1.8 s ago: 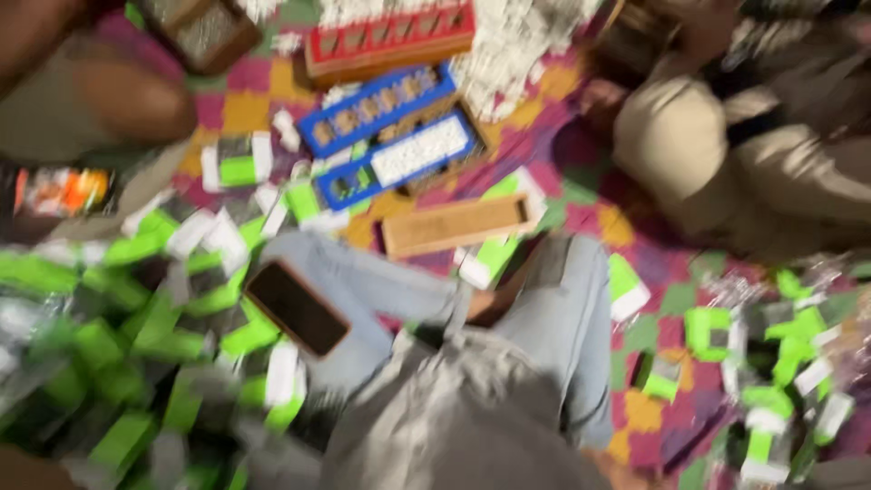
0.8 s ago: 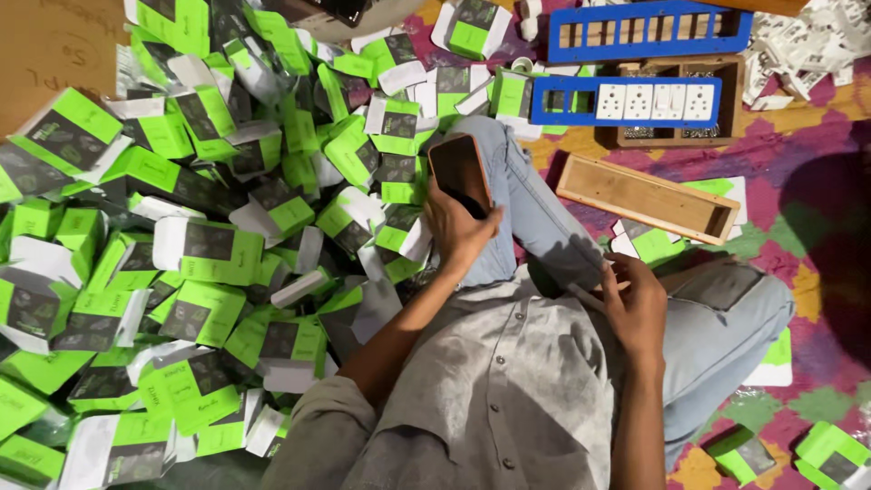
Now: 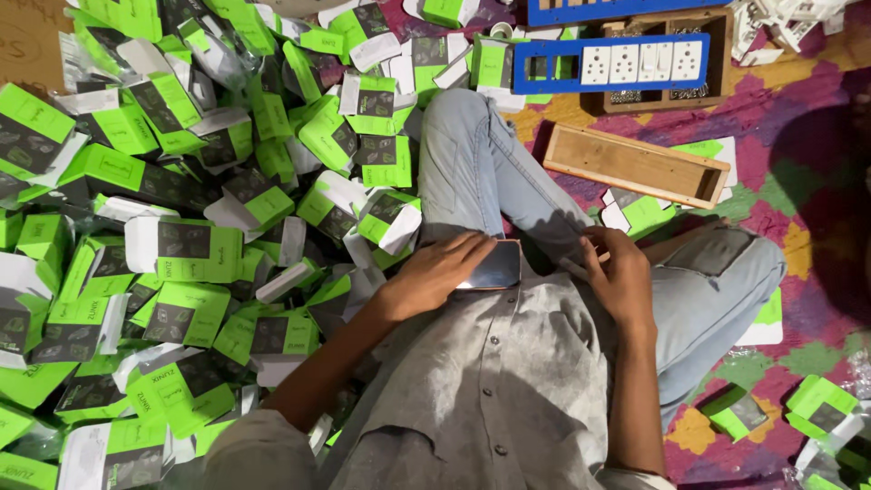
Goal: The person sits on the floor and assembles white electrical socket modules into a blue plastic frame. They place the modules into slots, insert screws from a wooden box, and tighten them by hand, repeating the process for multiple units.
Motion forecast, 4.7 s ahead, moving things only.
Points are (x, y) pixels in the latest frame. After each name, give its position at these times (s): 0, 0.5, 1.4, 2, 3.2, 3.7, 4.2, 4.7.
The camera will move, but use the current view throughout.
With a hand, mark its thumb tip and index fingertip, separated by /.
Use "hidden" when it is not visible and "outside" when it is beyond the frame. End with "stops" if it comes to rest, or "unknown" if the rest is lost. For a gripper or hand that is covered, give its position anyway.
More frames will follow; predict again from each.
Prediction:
blue frame with white sockets: (611, 64) (611, 64) (611, 64) (714, 79) (659, 122) (666, 111) (676, 130) (702, 131)
left hand: (451, 279)/(493, 240) (552, 237)/(573, 195) (662, 216)/(661, 208) (676, 208)/(678, 195) (651, 100)/(658, 105) (653, 98)/(668, 98) (666, 113)/(685, 114) (681, 153)/(695, 126)
right hand: (584, 243)/(588, 232) (595, 239)/(599, 230) (669, 112)/(694, 79) (705, 144)/(761, 90) (672, 146)/(662, 140) (667, 149)/(680, 137) (675, 153)/(698, 143) (731, 122)/(747, 103)

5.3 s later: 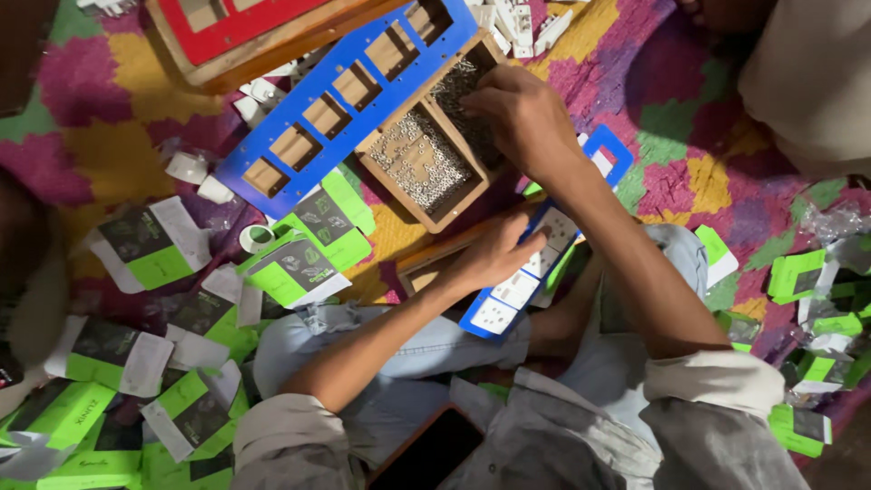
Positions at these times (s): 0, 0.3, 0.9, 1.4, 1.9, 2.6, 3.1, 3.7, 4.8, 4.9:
blue frame with white sockets: (547, 237) (544, 240) (549, 235) (552, 230) (546, 236) (566, 208) (447, 119) (380, 76) (568, 208) (565, 205)
left hand: (545, 233)/(535, 226) (540, 233)/(537, 222) (539, 239)/(546, 214) (539, 238)/(547, 215) (546, 256)/(547, 209) (557, 257)/(552, 184) (421, 140)/(461, 82) (331, 101)/(404, 42) (542, 226)/(571, 186) (545, 223)/(574, 183)
right hand: (487, 111)/(463, 99) (486, 115)/(486, 104) (577, 235)/(572, 223) (556, 228)/(558, 220) (540, 228)/(619, 159) (615, 181)/(588, 187) (569, 180)/(560, 167) (437, 183)/(431, 164) (562, 220)/(562, 211) (571, 210)/(570, 205)

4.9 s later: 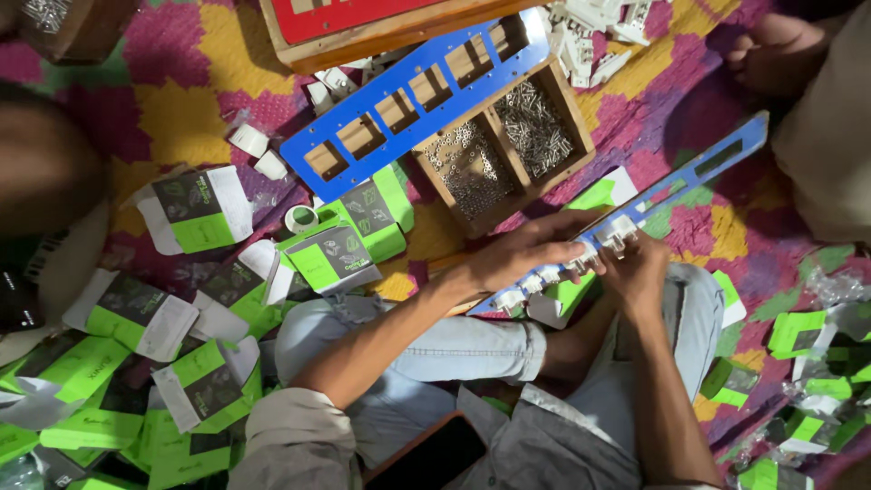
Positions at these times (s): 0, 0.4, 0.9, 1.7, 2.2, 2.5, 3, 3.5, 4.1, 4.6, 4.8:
blue frame with white sockets: (607, 234) (598, 219) (562, 212) (564, 216) (565, 216) (564, 216) (563, 216) (567, 215) (576, 221) (558, 209) (559, 210)
left hand: (584, 249)/(614, 215) (565, 224)/(598, 230) (533, 201)/(577, 221) (532, 206)/(571, 234) (533, 207)/(567, 229) (533, 208)/(566, 229) (531, 207)/(567, 232) (532, 206)/(570, 231) (545, 216)/(578, 226) (521, 199)/(566, 229) (521, 197)/(570, 227)
right hand: (600, 242)/(600, 236) (629, 213)/(634, 204) (607, 225)/(616, 210) (600, 229)/(608, 222) (598, 228)/(609, 217) (597, 227)/(609, 214) (594, 225)/(607, 213) (591, 225)/(605, 212) (591, 226)/(613, 222) (576, 236)/(592, 220) (572, 238)/(591, 219)

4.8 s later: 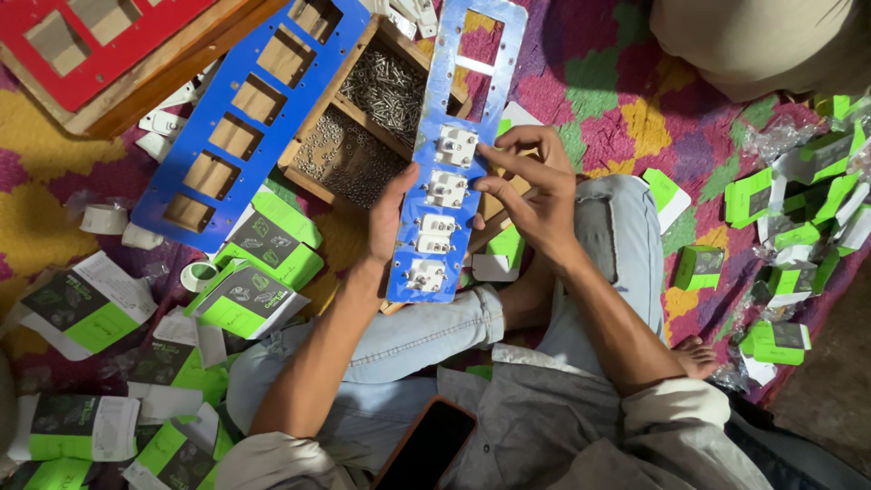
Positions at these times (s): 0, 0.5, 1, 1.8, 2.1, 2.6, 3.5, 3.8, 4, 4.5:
blue frame with white sockets: (453, 161) (450, 160) (454, 158) (527, 190) (537, 175) (534, 178) (547, 176) (540, 183) (533, 187) (547, 184)
empty blue six-slot frame: (250, 117) (250, 117) (250, 117) (250, 117) (253, 104) (278, 91) (268, 52) (237, 56) stops
left hand: (408, 162)/(473, 173) (404, 163)/(467, 168) (412, 163)/(475, 168) (518, 172)/(541, 157) (537, 176)/(552, 151) (530, 186)/(542, 150) (537, 194)/(534, 211) (547, 184)/(535, 206) (536, 186)/(540, 189) (548, 184)/(568, 185)
right hand: (477, 185)/(486, 160) (475, 186)/(485, 157) (479, 185)/(492, 151) (316, 104)/(266, 91) (314, 87)/(269, 85) (318, 72)/(295, 79) (311, 65)/(272, 54) (293, 82)/(255, 71) (324, 120)/(275, 107) (319, 121)/(292, 106)

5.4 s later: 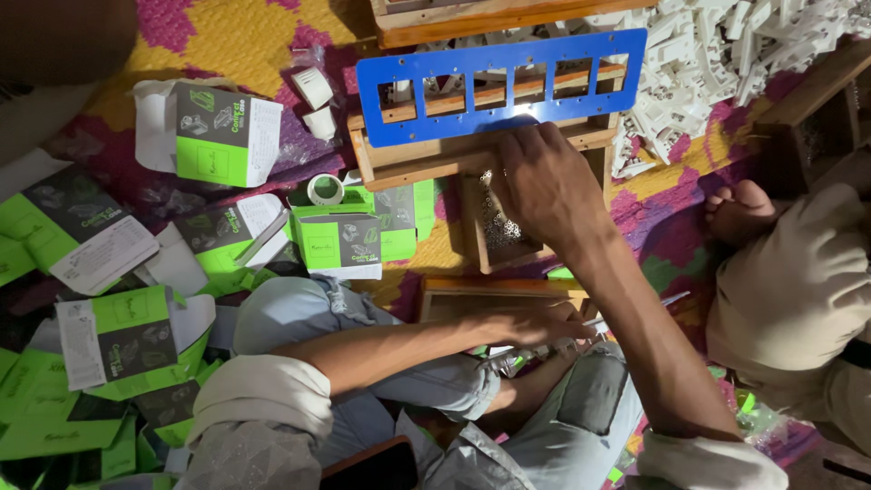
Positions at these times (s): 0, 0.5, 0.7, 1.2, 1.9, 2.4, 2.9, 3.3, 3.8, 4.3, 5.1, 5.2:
blue frame with white sockets: (582, 331) (579, 334) (582, 333) (584, 332) (582, 331) (580, 330) (576, 332) (589, 316) (575, 306) (563, 321) (554, 319) (555, 320)
empty blue six-slot frame: (504, 86) (518, 92) (517, 86) (505, 67) (503, 64) (497, 87) (484, 127) (472, 141) stops
left hand: (589, 337)/(560, 339) (592, 336)/(575, 352) (590, 336)/(570, 344) (596, 334)/(580, 352) (593, 334)/(576, 348) (595, 331)/(577, 348) (588, 331)/(596, 337) (577, 308)/(580, 304) (562, 291)/(580, 316) (554, 351)/(549, 329) (548, 335)/(549, 320) (547, 337)/(553, 318)
right hand: (498, 165)/(504, 138) (531, 141)/(526, 140) (526, 135)/(524, 140) (532, 136)/(521, 133) (534, 124)/(527, 115) (518, 147)/(505, 139) (513, 186)/(506, 176) (557, 300)/(558, 286) (589, 365)/(594, 364) (592, 347)/(594, 350) (569, 341)/(578, 338) (569, 343)/(578, 339)

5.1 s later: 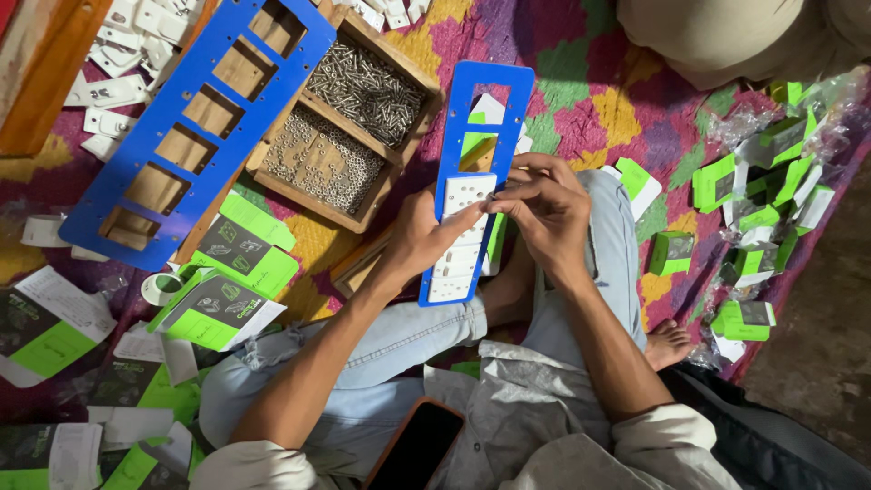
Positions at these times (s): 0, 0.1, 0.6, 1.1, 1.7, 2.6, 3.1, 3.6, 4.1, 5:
blue frame with white sockets: (471, 191) (471, 191) (478, 193) (478, 198) (488, 178) (290, 60) (332, 75) (366, 90) (387, 104) (348, 10)
left hand: (477, 209)/(477, 191) (477, 211)/(478, 187) (490, 224)/(483, 176) (493, 227)/(461, 176) (498, 236)/(499, 173) (221, 93)/(279, 31) (261, 99)/(322, 70) (299, 111)/(339, 48) (298, 105)/(390, 105) (318, 107)/(389, 75)
right hand: (495, 201)/(499, 191) (494, 203)/(499, 194) (489, 207)/(514, 191) (486, 208)/(503, 176) (521, 165)/(522, 158) (355, 176)/(332, 156) (352, 181)/(330, 162) (509, 38)/(509, 31) (508, 39)/(517, 26) (441, 113)/(452, 116)

